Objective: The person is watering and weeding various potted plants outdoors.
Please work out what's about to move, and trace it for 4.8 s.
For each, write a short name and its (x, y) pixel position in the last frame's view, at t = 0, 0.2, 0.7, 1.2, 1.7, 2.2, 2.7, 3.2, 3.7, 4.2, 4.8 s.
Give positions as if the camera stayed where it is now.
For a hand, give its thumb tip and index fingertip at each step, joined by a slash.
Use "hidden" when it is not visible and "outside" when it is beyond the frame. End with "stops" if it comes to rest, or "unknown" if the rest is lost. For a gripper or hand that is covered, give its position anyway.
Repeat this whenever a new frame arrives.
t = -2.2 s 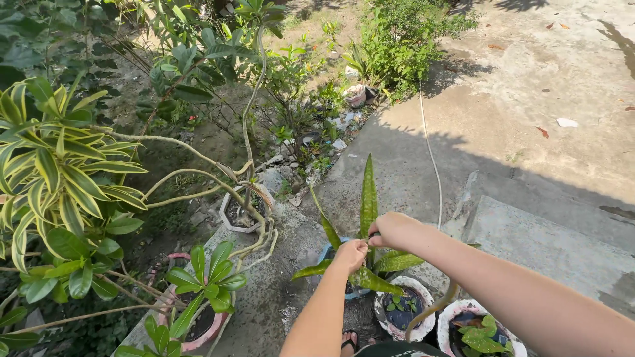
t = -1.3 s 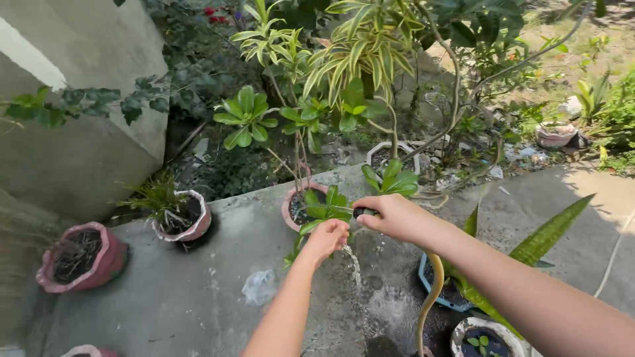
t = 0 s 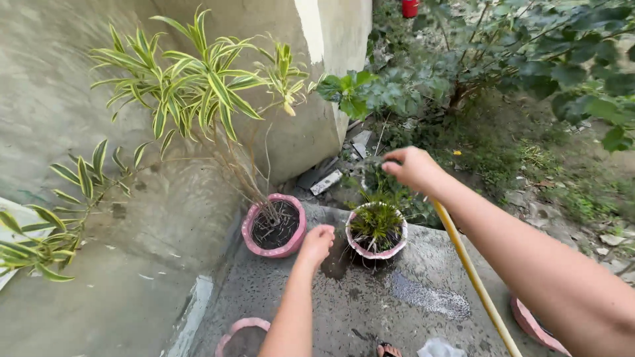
yellow garden hose with black nozzle: (390, 163) (416, 156) (460, 219) (465, 160) (448, 168) (447, 148) (444, 145) (445, 154) (442, 160) stops
left hand: (332, 229)/(335, 227) (365, 211)/(368, 210) (424, 221)/(423, 221) (422, 161)/(420, 165) (413, 170)/(413, 172) (404, 162)/(403, 166) (407, 148)/(406, 153) (411, 157)/(412, 159) (411, 162)/(405, 160) (419, 161)/(413, 159) (418, 160)/(412, 158)
right hand: (384, 165)/(384, 157) (410, 163)/(408, 155) (457, 224)/(454, 212) (464, 161)/(461, 154) (446, 170)/(446, 167) (442, 151)/(443, 147) (439, 149)/(439, 144) (441, 158)/(443, 151) (438, 162)/(440, 157) (444, 162)/(444, 159) (442, 162)/(445, 158)

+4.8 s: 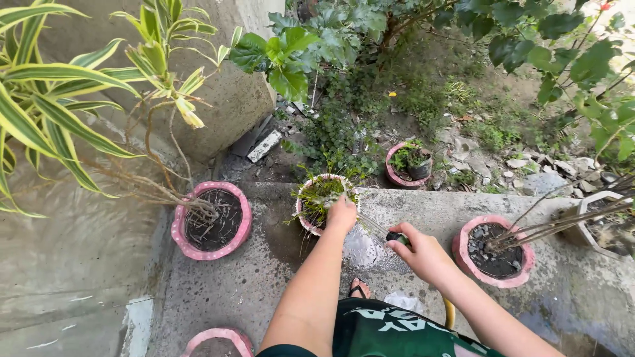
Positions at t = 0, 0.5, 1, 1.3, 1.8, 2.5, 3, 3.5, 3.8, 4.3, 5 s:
yellow garden hose with black nozzle: (396, 238) (384, 246) (391, 213) (399, 196) (372, 217) (358, 231) (352, 231) (366, 231) (361, 228) (340, 243) (345, 155)
left hand: (350, 203)/(341, 196) (331, 217)/(331, 220) (333, 213)/(330, 213) (344, 203)/(339, 203) (336, 197)/(332, 192) (333, 201)/(329, 201) (309, 211)/(307, 212) (316, 204)/(312, 205) (311, 204)/(309, 206) (298, 224)/(297, 227) (293, 150)/(293, 154)
right hand: (389, 245)/(392, 232) (376, 252)/(377, 238) (384, 219)/(388, 212) (395, 203)/(391, 197) (366, 222)/(369, 210) (353, 239)/(346, 225) (345, 242)/(350, 225) (357, 240)/(362, 225) (351, 240)/(355, 225) (333, 250)/(338, 237) (338, 162)/(342, 151)

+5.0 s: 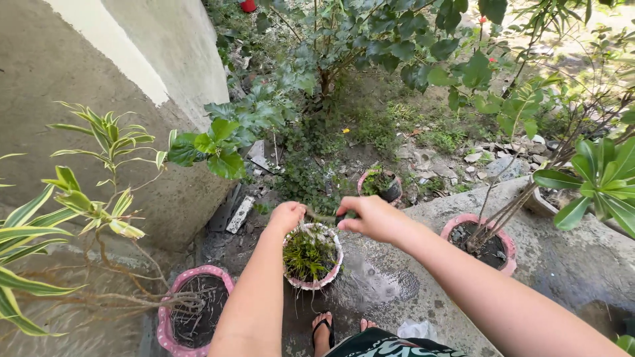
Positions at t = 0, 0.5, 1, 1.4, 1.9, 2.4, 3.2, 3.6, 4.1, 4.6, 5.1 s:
yellow garden hose with black nozzle: (345, 217) (366, 198) (361, 197) (361, 207) (359, 177) (352, 178) (340, 198) (331, 240) (343, 318) (357, 356) (322, 263)
left hand: (302, 209)/(303, 212) (306, 212)/(304, 215) (313, 197)/(312, 199) (327, 206)/(324, 209) (315, 185)/(314, 187) (308, 184)/(307, 183) (293, 198)/(293, 197) (290, 232)/(290, 231) (300, 291)/(300, 289) (300, 328)/(303, 330) (290, 264)/(289, 265)
right hand: (340, 226)/(343, 213) (361, 204)/(361, 192) (355, 205)/(357, 194) (355, 213)/(359, 203) (352, 188)/(354, 178) (346, 190)/(350, 178) (338, 205)/(339, 194) (330, 250)/(330, 237) (344, 328)/(344, 312) outside/(354, 353) (314, 274)/(318, 264)

